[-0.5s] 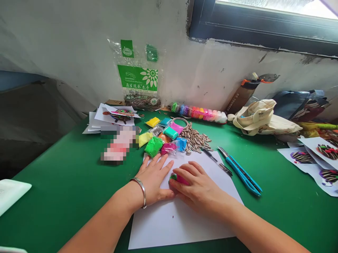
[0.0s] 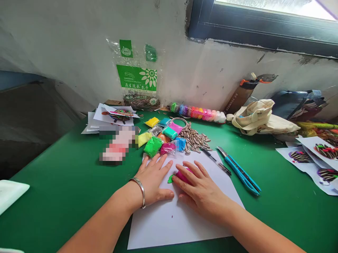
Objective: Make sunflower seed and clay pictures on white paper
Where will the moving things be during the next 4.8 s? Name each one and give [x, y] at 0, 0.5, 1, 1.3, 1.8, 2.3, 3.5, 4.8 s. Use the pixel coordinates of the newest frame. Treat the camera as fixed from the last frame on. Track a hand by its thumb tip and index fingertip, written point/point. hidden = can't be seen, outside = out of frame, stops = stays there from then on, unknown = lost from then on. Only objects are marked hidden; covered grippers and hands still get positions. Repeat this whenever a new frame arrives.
right hand: [182, 194]/[174, 181] [182, 196]/[175, 179] [179, 197]/[171, 182] [178, 197]/[169, 179] [178, 198]/[169, 178] [176, 199]/[167, 183] [177, 194]/[170, 175] [175, 196]/[167, 178]

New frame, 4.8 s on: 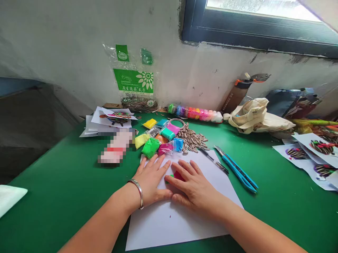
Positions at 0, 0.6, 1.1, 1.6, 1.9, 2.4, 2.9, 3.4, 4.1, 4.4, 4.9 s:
right hand: [173, 196]/[165, 179] [174, 203]/[166, 185] [181, 200]/[172, 180] [181, 193]/[175, 176] [181, 189]/[175, 174] [179, 189]/[173, 173] [180, 191]/[174, 177] [179, 192]/[174, 179] [177, 197]/[172, 183] [177, 198]/[170, 184] [177, 196]/[172, 180]

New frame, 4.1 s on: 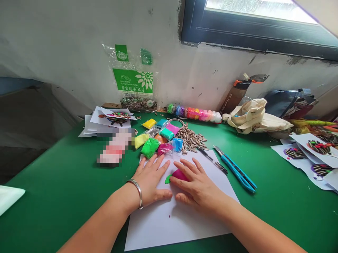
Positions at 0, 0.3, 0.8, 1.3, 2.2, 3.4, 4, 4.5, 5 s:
right hand: [177, 197]/[171, 183] [176, 198]/[170, 184] [176, 196]/[171, 181] [175, 203]/[168, 186] [180, 204]/[170, 181] [176, 198]/[170, 176] [168, 205]/[166, 187] [170, 203]/[164, 179] [173, 200]/[166, 177]

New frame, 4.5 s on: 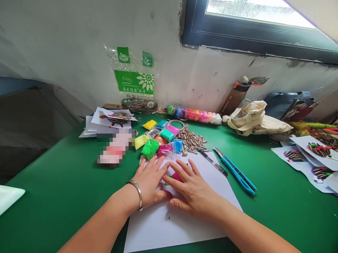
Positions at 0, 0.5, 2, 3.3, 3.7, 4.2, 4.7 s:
right hand: [170, 205]/[164, 180] [173, 201]/[167, 178] [178, 198]/[172, 181] [181, 171]/[178, 178] [192, 167]/[188, 171] [177, 180]/[172, 184] [176, 179]/[174, 184]

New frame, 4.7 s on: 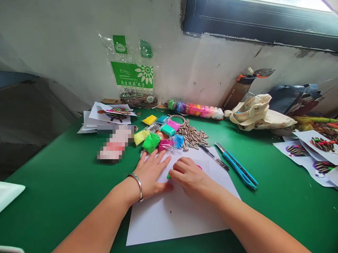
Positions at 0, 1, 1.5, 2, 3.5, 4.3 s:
right hand: [177, 175]/[175, 180] [176, 173]/[174, 178] [176, 173]/[174, 178] [176, 172]/[174, 178] [186, 171]/[177, 173] [181, 178]/[175, 177]

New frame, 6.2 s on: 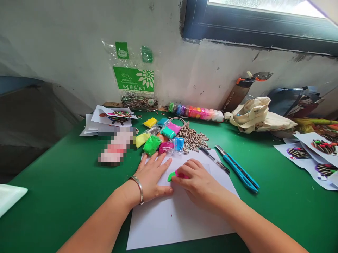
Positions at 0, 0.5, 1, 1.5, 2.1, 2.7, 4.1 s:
right hand: [181, 183]/[174, 184] [178, 187]/[171, 189] [177, 185]/[171, 187] [179, 183]/[169, 184] [180, 183]/[173, 184] [191, 171]/[178, 169] [194, 161]/[188, 162]

